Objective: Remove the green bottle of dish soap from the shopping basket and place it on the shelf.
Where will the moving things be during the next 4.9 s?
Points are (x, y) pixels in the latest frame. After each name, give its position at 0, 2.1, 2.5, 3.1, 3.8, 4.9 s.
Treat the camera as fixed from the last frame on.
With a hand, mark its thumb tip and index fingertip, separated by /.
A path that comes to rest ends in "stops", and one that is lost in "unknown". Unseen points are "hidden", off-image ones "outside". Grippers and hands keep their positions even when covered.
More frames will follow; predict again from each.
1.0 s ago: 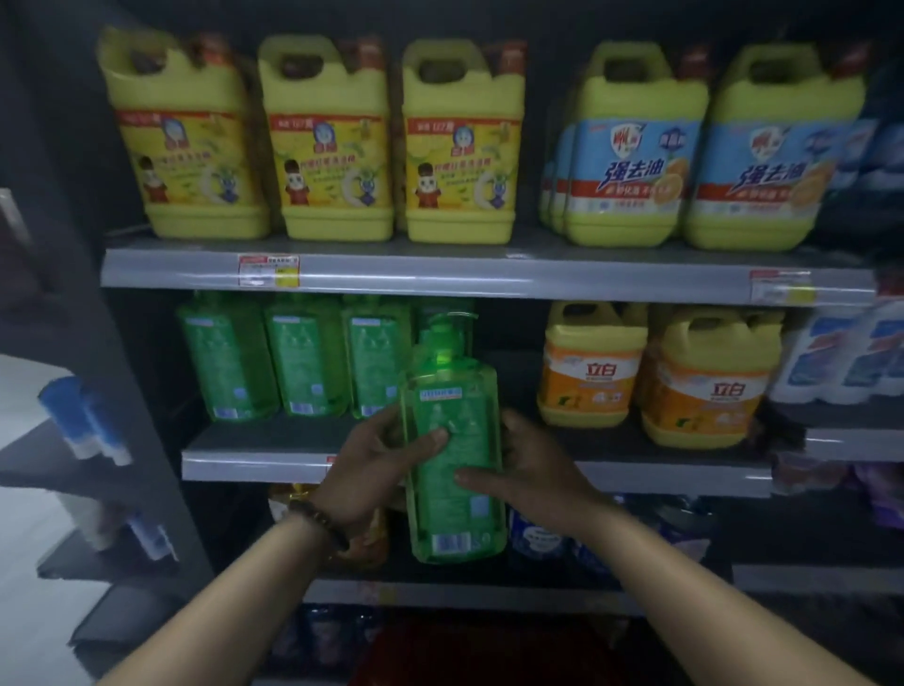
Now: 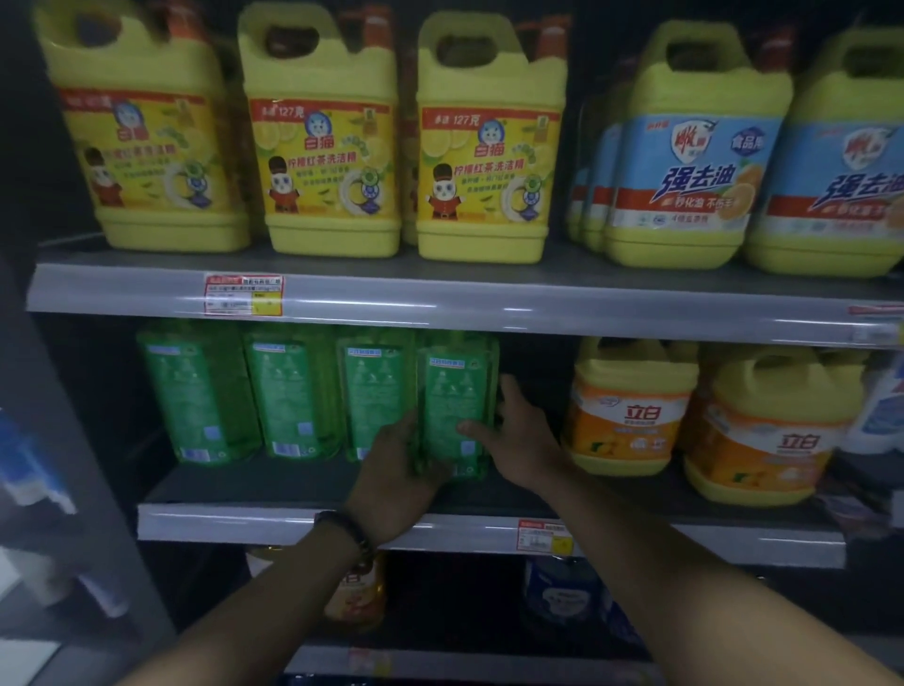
green dish soap pump bottle: hidden outside outside outside (550, 564) (523, 409)
right hand: (459, 425)/(479, 386) outside outside outside (582, 528)/(605, 477) (509, 448)/(561, 382)

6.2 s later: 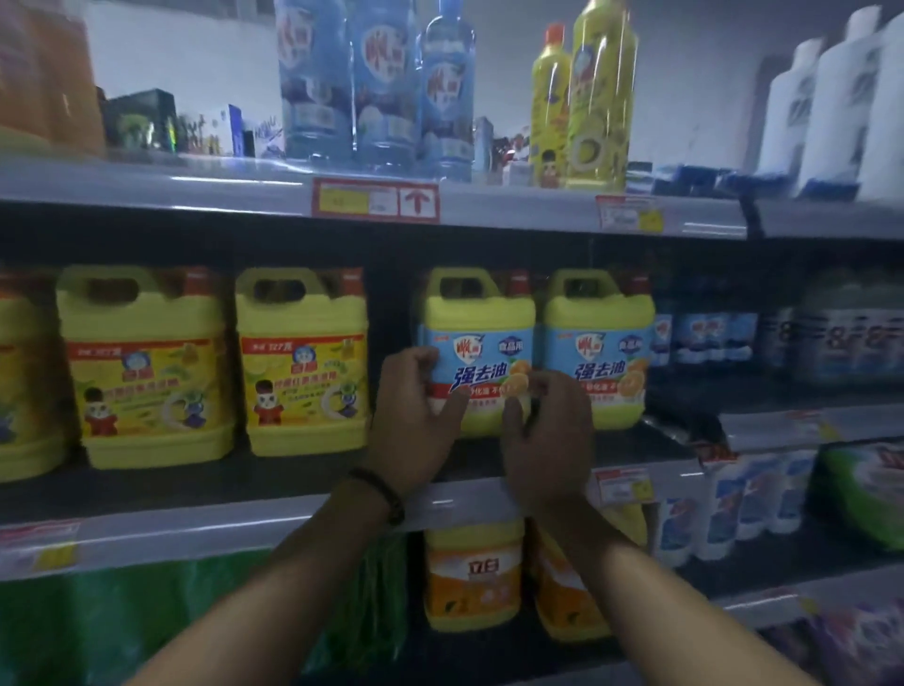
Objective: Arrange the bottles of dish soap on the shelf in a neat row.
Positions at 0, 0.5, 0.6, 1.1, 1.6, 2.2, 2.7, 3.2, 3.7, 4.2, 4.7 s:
yellow jug with blue label: (597, 349) (597, 349) (597, 349) (597, 349) (597, 349) (597, 349) (597, 348) (589, 352) (592, 361) (563, 364) (582, 353)
left hand: (467, 388)/(437, 358) (451, 394)/(446, 362) (435, 377)/(453, 367) (467, 399)/(451, 377) (468, 413)/(450, 356) (456, 402)/(436, 368) (483, 410)/(456, 343) (509, 425)/(509, 364) (511, 435)/(503, 358) (505, 423)/(474, 339) (516, 429)/(478, 342)
right hand: (517, 397)/(532, 384) (486, 402)/(535, 367) (474, 409)/(533, 361) (459, 439)/(512, 382) (515, 408)/(555, 367) (497, 413)/(524, 367) (570, 374)/(590, 356) (596, 387)/(628, 355) (585, 394)/(632, 373) (546, 405)/(591, 361) (532, 392)/(632, 337)

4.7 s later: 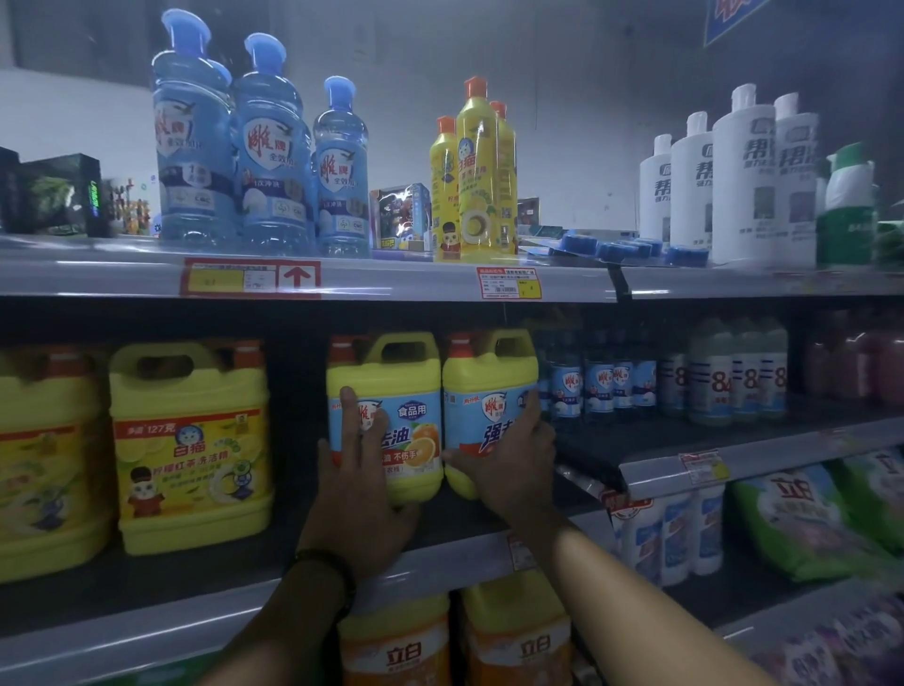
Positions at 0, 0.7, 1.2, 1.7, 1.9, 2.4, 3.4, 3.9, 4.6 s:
yellow jug with cartoon label: (191, 447) (191, 447) (191, 447) (186, 441) (188, 441) (171, 467) (181, 449) (187, 440) (185, 438)
left hand: (424, 497)/(383, 408) (422, 499)/(384, 413) (339, 511)/(343, 471) (131, 559)/(153, 514) (127, 552)/(153, 497) (143, 548)/(120, 458) (129, 527)/(98, 458) (114, 519)/(121, 476) (118, 521)/(101, 561)
right hand: (442, 454)/(537, 392) (453, 438)/(526, 403) (395, 456)/(410, 455) (228, 478)/(287, 428) (209, 468)/(254, 439) (219, 496)/(192, 487) (210, 514)/(198, 450) (214, 517)/(210, 436) (201, 533)/(216, 485)

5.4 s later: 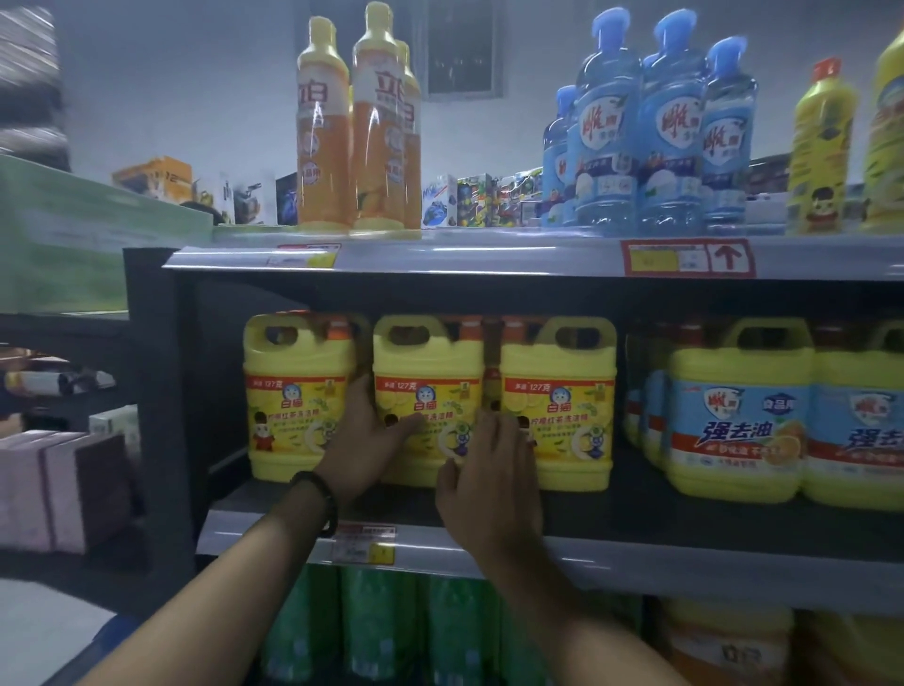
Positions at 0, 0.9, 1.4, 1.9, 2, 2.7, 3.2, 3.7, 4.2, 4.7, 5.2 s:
yellow jug with cartoon label: (428, 399) (413, 416) (421, 407) (428, 402) (428, 400) stops
left hand: (423, 417)/(389, 371) (380, 444)/(398, 436) (422, 446)/(386, 399) (411, 457)/(384, 397) (406, 457)/(384, 399) (317, 445)/(301, 424) (325, 431)/(261, 379) (330, 430)/(272, 412) (356, 417)/(287, 397) (358, 431)/(330, 416) (371, 448)/(327, 391)
right hand: (447, 460)/(480, 410) (383, 493)/(412, 431) (413, 470)/(447, 406) (458, 464)/(454, 409) (451, 461)/(457, 404) (397, 464)/(421, 418) (380, 469)/(408, 421) (386, 471)/(416, 424) (391, 472)/(426, 427) (403, 466)/(449, 405) (397, 463)/(452, 391)

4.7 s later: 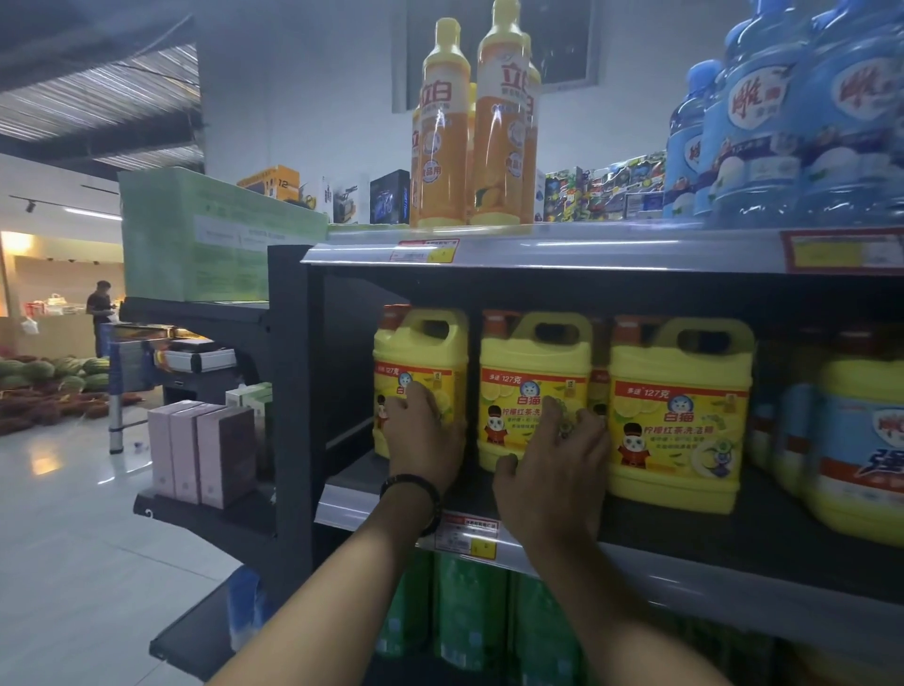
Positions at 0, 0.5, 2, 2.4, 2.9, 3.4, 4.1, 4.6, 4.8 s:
yellow jug with cartoon label: (679, 414) (679, 414) (634, 406) (635, 406) (621, 398) stops
yellow jug with cartoon label: (534, 393) (533, 394) (515, 394) (513, 393) (511, 386) stops
yellow jug with cartoon label: (420, 385) (419, 387) (419, 385) (420, 388) (447, 414) hidden hidden hidden hidden
left hand: (459, 425)/(433, 407) (470, 442)/(431, 383) (515, 426)/(434, 378) (502, 434)/(442, 397) outside outside outside outside outside
right hand: (504, 463)/(554, 405) (497, 460)/(558, 391) (635, 452)/(692, 429) (667, 452)/(698, 434) outside outside outside outside outside

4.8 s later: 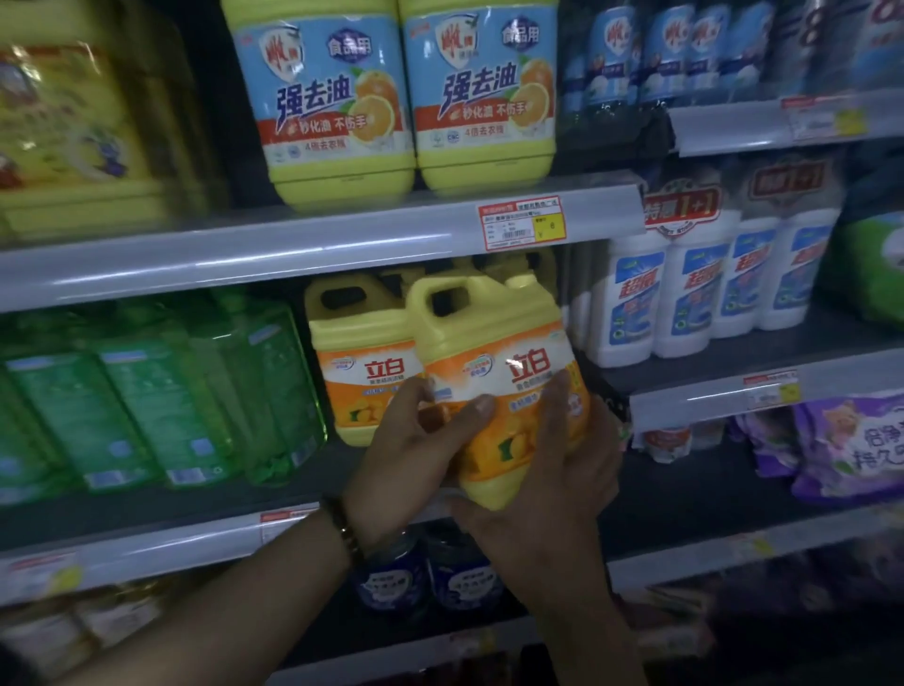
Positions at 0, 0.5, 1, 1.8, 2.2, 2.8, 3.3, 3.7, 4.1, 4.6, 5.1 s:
yellow jug with orange label: (497, 385) (533, 409) (523, 409) (512, 353) (520, 358) (519, 348) stops
yellow jug with orange label: (364, 359) (364, 359) (364, 359) (364, 359) (364, 359) (364, 359) (364, 359) (378, 356) (382, 367) (383, 373) (395, 369)
left hand: (481, 403)/(470, 389) (466, 429)/(476, 426) (472, 408)/(483, 389) (482, 369)/(475, 331) (484, 402)/(473, 357) (490, 417)/(490, 358) (393, 414)/(380, 381) (361, 399)/(350, 361) (350, 408)/(358, 382) (364, 404)/(354, 374) (390, 421)/(355, 370)
right hand: (435, 492)/(562, 374) (501, 522)/(544, 421) (580, 447)/(566, 426) (550, 416)/(586, 373) (543, 431)/(577, 392) (502, 447)/(559, 383) (460, 429)/(482, 388) (383, 434)/(414, 375) (356, 449)/(412, 365) (362, 440)/(414, 382) (423, 435)/(452, 406)

